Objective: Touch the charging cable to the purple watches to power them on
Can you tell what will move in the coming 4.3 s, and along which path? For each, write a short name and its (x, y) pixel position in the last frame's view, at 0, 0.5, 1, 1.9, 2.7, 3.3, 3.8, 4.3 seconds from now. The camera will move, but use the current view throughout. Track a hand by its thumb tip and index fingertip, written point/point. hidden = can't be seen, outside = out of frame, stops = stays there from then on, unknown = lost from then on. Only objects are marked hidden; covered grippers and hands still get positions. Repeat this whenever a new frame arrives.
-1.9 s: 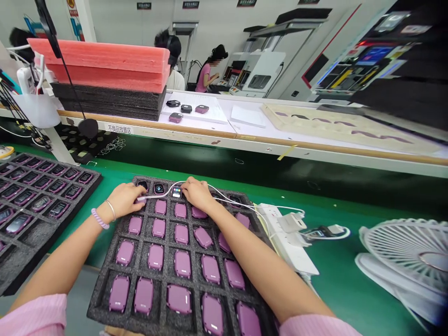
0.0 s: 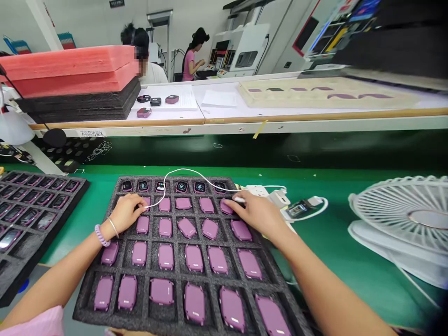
white charging cable: (178, 170) (184, 167) (184, 167) (184, 164) (191, 163) (185, 165) (191, 167) (192, 167)
white charging cable: (238, 200) (225, 207) (232, 207) hidden (233, 195) hidden hidden hidden
left hand: (145, 207)/(145, 209) (146, 204)/(147, 205) (142, 193)/(145, 192) (145, 193)/(147, 198) (145, 193)/(146, 198) (145, 194)/(146, 198) (169, 209)/(167, 209) (161, 194)/(160, 195)
right hand: (227, 200)/(234, 201) (235, 209)/(217, 199) (231, 208)/(231, 208) (234, 199)/(229, 203) (239, 193)/(234, 197) (216, 200)/(212, 201) (214, 200)/(209, 200) (214, 199)/(208, 200)

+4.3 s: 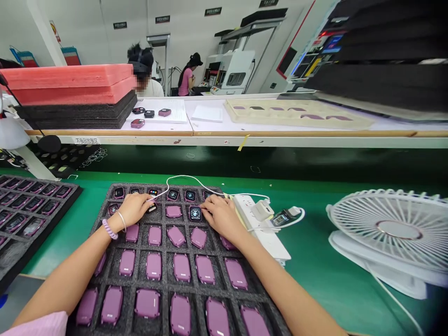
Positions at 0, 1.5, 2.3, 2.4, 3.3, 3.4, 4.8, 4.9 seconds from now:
white charging cable: (183, 175) (182, 172) (181, 173) (182, 174) (159, 196) (160, 196) (169, 190) (170, 191)
left hand: (153, 201)/(152, 203) (153, 203)/(153, 209) (151, 201)/(156, 207) (151, 201)/(156, 207) (106, 221)/(105, 221) (108, 233)/(110, 234) (114, 222)/(117, 225) (113, 222)/(115, 227)
right hand: (204, 207)/(199, 209) (178, 203)/(181, 208) (179, 205)/(177, 208) (180, 205)/(177, 208) (180, 204)/(178, 208) (185, 202)/(183, 206) (233, 235)/(230, 234) (233, 235)/(229, 234)

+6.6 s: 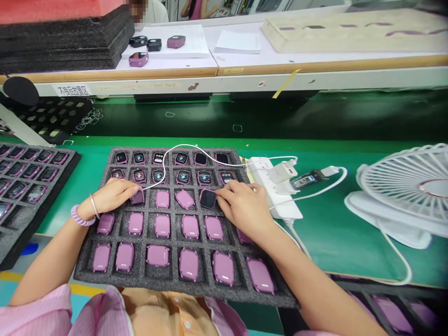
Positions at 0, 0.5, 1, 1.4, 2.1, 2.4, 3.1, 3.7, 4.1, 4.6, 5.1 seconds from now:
white charging cable: (189, 145) (190, 143) (187, 145) (187, 145) (185, 144) (188, 145) (186, 146) (180, 152) (181, 149) stops
white charging cable: (281, 229) (284, 228) (280, 226) (280, 226) (281, 227) (279, 226) (280, 224) (189, 203) hidden hidden hidden
left hand: (139, 188)/(140, 195) (135, 200)/(141, 188) (130, 203)/(137, 190) (132, 202)/(135, 190) (132, 202)/(135, 190) (132, 203)/(135, 191) (131, 202)/(135, 195) (134, 202)/(138, 191) (144, 209)/(146, 193) (145, 202)/(151, 185) (145, 201)/(152, 184)
right hand: (221, 192)/(217, 195) (220, 191)/(215, 194) (218, 192)/(214, 194) (219, 192)/(214, 195) (218, 192)/(214, 194) (219, 191)/(215, 194) (218, 186)/(215, 191) (199, 195)/(194, 201) (199, 188)/(195, 193) (195, 191)/(191, 193) (195, 191)/(192, 193)

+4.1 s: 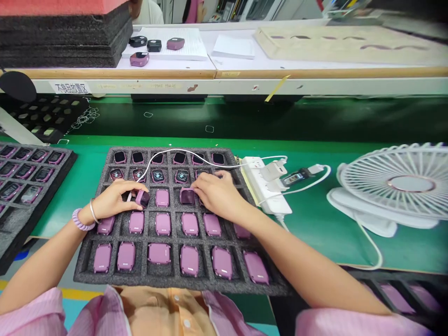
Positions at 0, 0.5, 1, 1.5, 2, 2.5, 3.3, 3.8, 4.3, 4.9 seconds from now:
white charging cable: hidden hidden hidden hidden (192, 181) (165, 195) (164, 190) hidden hidden (235, 210)
purple smartwatch: (142, 198) (146, 194) (146, 194) (147, 193) (146, 192) (137, 181) (140, 183) stops
left hand: (145, 209)/(146, 193) (147, 202)/(151, 184) (147, 200)/(153, 184) (146, 200)/(152, 183) (146, 198)/(151, 178) (135, 184)/(141, 169) (137, 182)/(145, 172) stops
right hand: (198, 187)/(194, 193) (194, 190)/(190, 192) (194, 190)/(191, 193) (194, 190)/(191, 193) (198, 181)/(197, 186) (174, 191)/(170, 197) (173, 189)/(168, 196) (172, 191)/(168, 195) (170, 191)/(167, 196) (178, 178)/(173, 184)

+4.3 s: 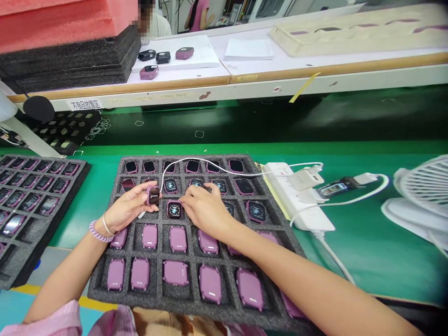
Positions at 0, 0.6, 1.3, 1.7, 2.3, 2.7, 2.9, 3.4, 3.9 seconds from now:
white charging cable: hidden (260, 226) (282, 253) hidden hidden hidden hidden (350, 265) (345, 263)
purple smartwatch: (153, 196) (152, 196) (154, 194) (155, 194) (158, 194) (156, 174) (155, 174) stops
purple smartwatch: (174, 210) (171, 188) stops
purple smartwatch: (269, 239) (269, 239) (269, 239) (271, 246) (268, 241) (251, 210) stops
left hand: (150, 194)/(157, 183) (150, 195)/(157, 184) (153, 194)/(157, 183) (155, 195)/(157, 183) (159, 196)/(158, 183) (158, 177)/(156, 166) (156, 176)/(156, 165) (154, 177)/(156, 167) (151, 176)/(154, 166)
right hand: (183, 202)/(180, 206) (192, 188)/(187, 194) (299, 257)/(287, 259) (288, 235)/(277, 238) (283, 234)/(275, 238) (265, 204)/(257, 206) (262, 201)/(254, 202) (268, 203)/(257, 203) (275, 202)/(270, 202)

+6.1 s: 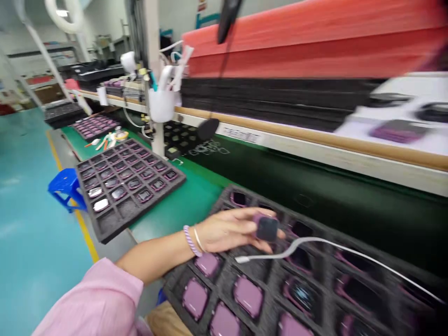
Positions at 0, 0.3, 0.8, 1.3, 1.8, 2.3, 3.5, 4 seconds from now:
purple smartwatch: (266, 228) (274, 231) (282, 231) (288, 236) (290, 239) (290, 238) (290, 241) (294, 244)
left hand: (263, 231)/(279, 219) (270, 230)/(279, 218) (282, 235)/(287, 221) (291, 238)/(288, 220) (294, 242)/(291, 223) (292, 241)/(291, 222) (289, 240)/(293, 226) (292, 244)/(298, 229)

